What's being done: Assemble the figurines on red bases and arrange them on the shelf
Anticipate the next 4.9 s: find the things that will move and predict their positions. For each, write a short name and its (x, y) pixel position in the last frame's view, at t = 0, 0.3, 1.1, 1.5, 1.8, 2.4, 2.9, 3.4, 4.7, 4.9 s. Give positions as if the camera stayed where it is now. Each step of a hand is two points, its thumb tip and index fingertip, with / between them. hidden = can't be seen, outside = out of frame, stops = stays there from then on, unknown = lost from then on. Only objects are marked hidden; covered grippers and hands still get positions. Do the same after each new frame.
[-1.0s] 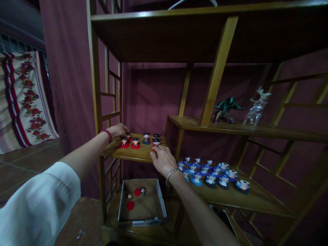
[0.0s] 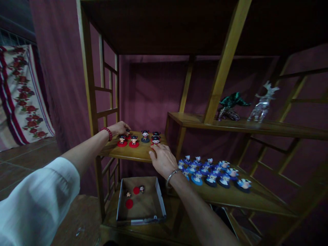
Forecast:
left hand: (128, 136)/(131, 132) (128, 136)/(131, 131) (123, 136)/(123, 132) (125, 143)/(125, 136) (124, 143)/(125, 137) (122, 144)/(120, 135) (122, 144)/(120, 138) stops
right hand: (151, 151)/(151, 148) (151, 151)/(151, 147) (151, 151)/(151, 148) (151, 151)/(150, 148) (151, 151)/(150, 148) (154, 152)/(153, 147) (145, 154)/(141, 149) (134, 149)/(132, 144) (131, 148)/(130, 146) (132, 149)/(130, 146)

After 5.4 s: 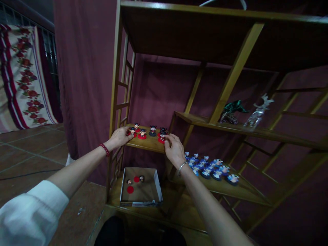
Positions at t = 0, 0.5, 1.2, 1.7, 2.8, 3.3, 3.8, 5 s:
dark-clothed grinning figurine on red base: (162, 137) (162, 137) (161, 136) (154, 136) stops
left hand: (134, 135)/(131, 132) (132, 158)/(140, 154) (137, 176)/(145, 173) (136, 177)/(143, 176) unknown
right hand: (167, 141)/(164, 136) (161, 142)/(158, 140) (160, 140)/(157, 139) (154, 139)/(151, 138) (159, 169)/(152, 164) (147, 197)/(143, 196) (146, 194)/(142, 193) (142, 178)/(141, 175)

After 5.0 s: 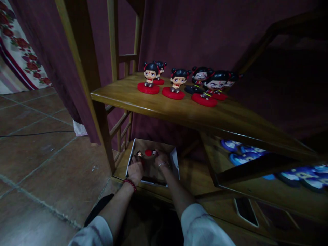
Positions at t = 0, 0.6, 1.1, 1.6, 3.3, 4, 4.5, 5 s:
dark-clothed doll with black hair buns: (154, 152) (154, 153) (158, 157) (161, 160) (160, 164) (154, 164) stops
round red base: hidden hidden (145, 165) (149, 166) (151, 169) (149, 168) stops
left hand: (138, 165)/(139, 160) (139, 162)/(139, 158) (142, 167)/(142, 166) (146, 166)/(148, 164) (150, 168)/(151, 166) (143, 168)/(146, 166) (143, 178)/(149, 174) (143, 176)/(148, 174)
right hand: (156, 153)/(155, 150) (155, 155)/(156, 149) (156, 159)/(157, 156) (159, 161)/(161, 157) (158, 166)/(160, 160) (153, 166)/(152, 160) stops

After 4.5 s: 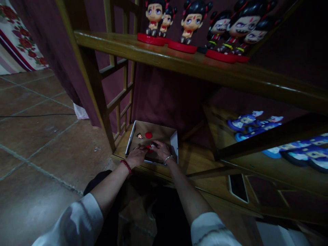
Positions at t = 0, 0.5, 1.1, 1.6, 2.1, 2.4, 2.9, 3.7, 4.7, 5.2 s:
left hand: (143, 156)/(149, 154) (143, 155)/(148, 154) (155, 159)/(150, 159) (156, 160)/(152, 159) (156, 159)/(152, 160) (156, 159)/(152, 160) (145, 148)/(146, 146) (155, 145)/(155, 145) (156, 143)/(155, 142) (153, 146)/(155, 141)

